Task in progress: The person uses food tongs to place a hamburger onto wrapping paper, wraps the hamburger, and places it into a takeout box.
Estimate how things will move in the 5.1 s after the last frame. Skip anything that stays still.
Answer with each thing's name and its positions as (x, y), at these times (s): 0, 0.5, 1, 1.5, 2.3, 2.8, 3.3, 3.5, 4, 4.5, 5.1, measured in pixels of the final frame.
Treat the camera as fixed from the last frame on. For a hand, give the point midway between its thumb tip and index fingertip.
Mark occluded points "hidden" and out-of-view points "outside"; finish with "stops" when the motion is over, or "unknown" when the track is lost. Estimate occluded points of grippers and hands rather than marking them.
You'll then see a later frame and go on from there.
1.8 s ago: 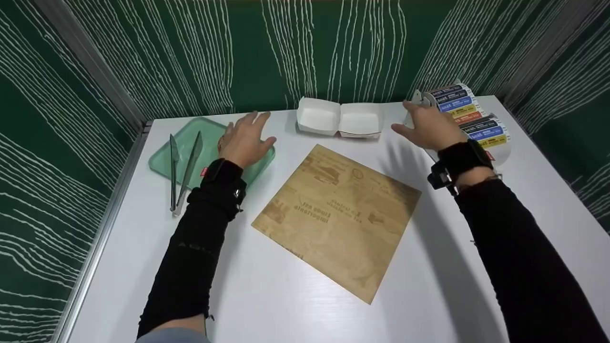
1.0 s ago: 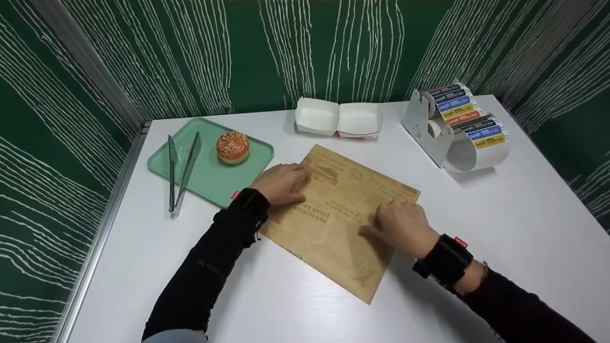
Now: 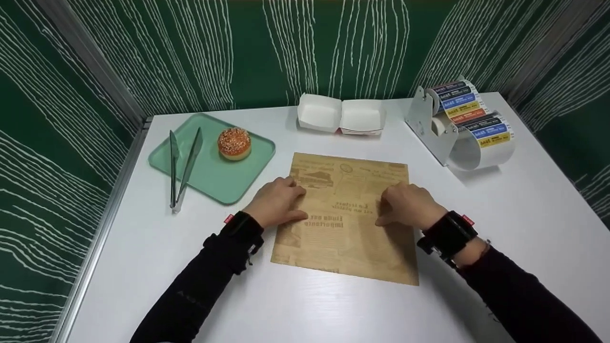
metal food tongs: (181, 168) (181, 168) (181, 168) (181, 168) (181, 168) (181, 168) (179, 167) (181, 165) (208, 151) (274, 147) (329, 157)
left hand: (318, 204) (316, 216) (317, 211) (303, 200) (201, 169) (194, 187) (188, 185) (190, 181) (217, 167) (272, 169) (319, 190)
right hand: (394, 217) (392, 210) (391, 208) (392, 207) (383, 204) (383, 197) (383, 195) (383, 195) (367, 178) (343, 170) (331, 166)

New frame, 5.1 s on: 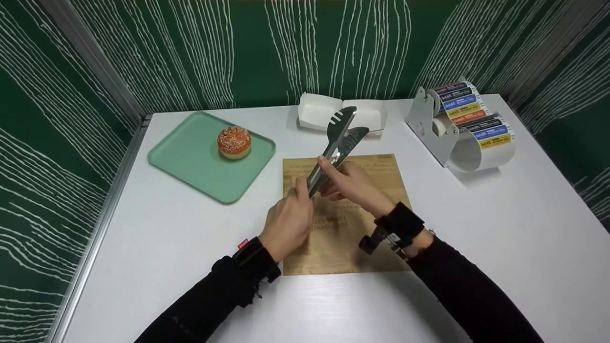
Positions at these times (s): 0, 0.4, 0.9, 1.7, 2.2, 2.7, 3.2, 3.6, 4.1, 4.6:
metal food tongs: (330, 157) (333, 159) (331, 165) (324, 175) (311, 168) (292, 165) (286, 168) (274, 172) (277, 173) (297, 171)
sesame bun hamburger: (234, 143) (234, 143) (234, 143) (234, 143) (234, 143) (234, 143) (234, 143) (234, 153) (234, 153) (248, 149)
left hand: (320, 190) (326, 193) (313, 182) (269, 190) (260, 199) (263, 204) (273, 212) stops
right hand: (331, 166) (333, 166) (336, 166) (330, 168) (317, 164) (299, 164) (294, 170) (286, 176) (285, 174) (305, 171)

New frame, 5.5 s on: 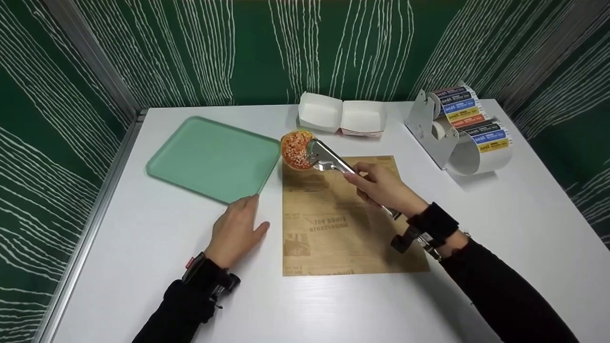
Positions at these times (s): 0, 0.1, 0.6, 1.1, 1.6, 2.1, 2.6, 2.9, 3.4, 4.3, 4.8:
metal food tongs: (352, 176) (359, 178) (398, 204) (410, 212) (411, 216) (410, 214) (412, 210) (417, 203) (408, 183) (379, 146) (375, 149)
sesame bun hamburger: (298, 151) (306, 152) (340, 176) (351, 187) (349, 193) stops
left hand: (273, 207) (274, 206) (277, 208) (279, 211) (280, 212) (280, 212) (280, 213) (278, 212) (278, 207) (350, 187) (337, 173)
right hand: (360, 179) (368, 181) (404, 206) (417, 218) (417, 219) (416, 218) (420, 213) (426, 207) (418, 183) (377, 144) (374, 144)

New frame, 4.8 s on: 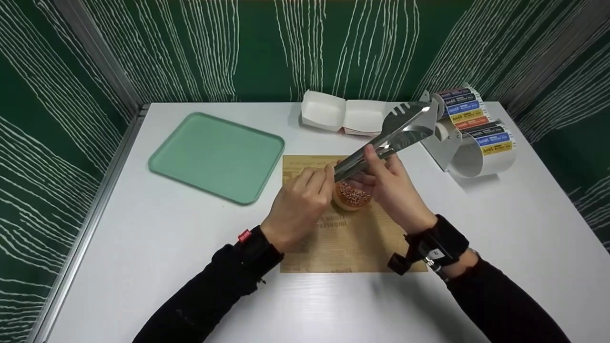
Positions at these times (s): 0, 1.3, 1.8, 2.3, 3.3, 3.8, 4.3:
metal food tongs: (378, 149) (256, 140) (224, 161) stops
left hand: (339, 172) (254, 159) (225, 182) (215, 192) (290, 162) (298, 168) (298, 173)
right hand: (378, 144) (370, 231) (378, 239) (384, 243) (392, 250) stops

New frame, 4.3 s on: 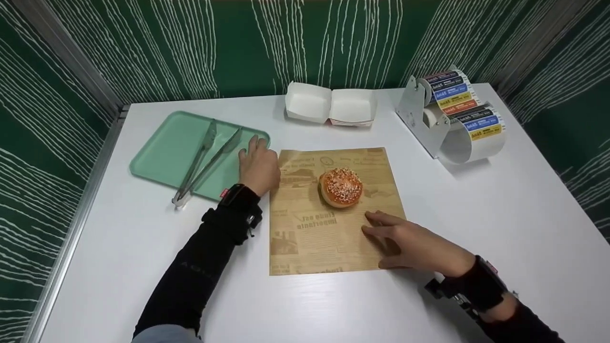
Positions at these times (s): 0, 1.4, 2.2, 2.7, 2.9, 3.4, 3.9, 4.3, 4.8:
left hand: (285, 169) (350, 180) (353, 189) (354, 188) (354, 189) (354, 189) (351, 190) (351, 191) (351, 184)
right hand: (385, 245) (384, 246) (387, 248) (396, 242) (396, 232) (407, 220) (404, 212) (397, 204) (385, 184)

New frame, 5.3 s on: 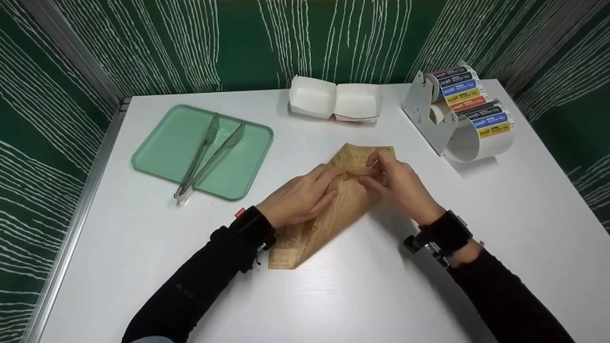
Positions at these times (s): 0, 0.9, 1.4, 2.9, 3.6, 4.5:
right hand: (376, 172) (367, 175) (366, 175) (397, 155) (400, 154) (372, 172)

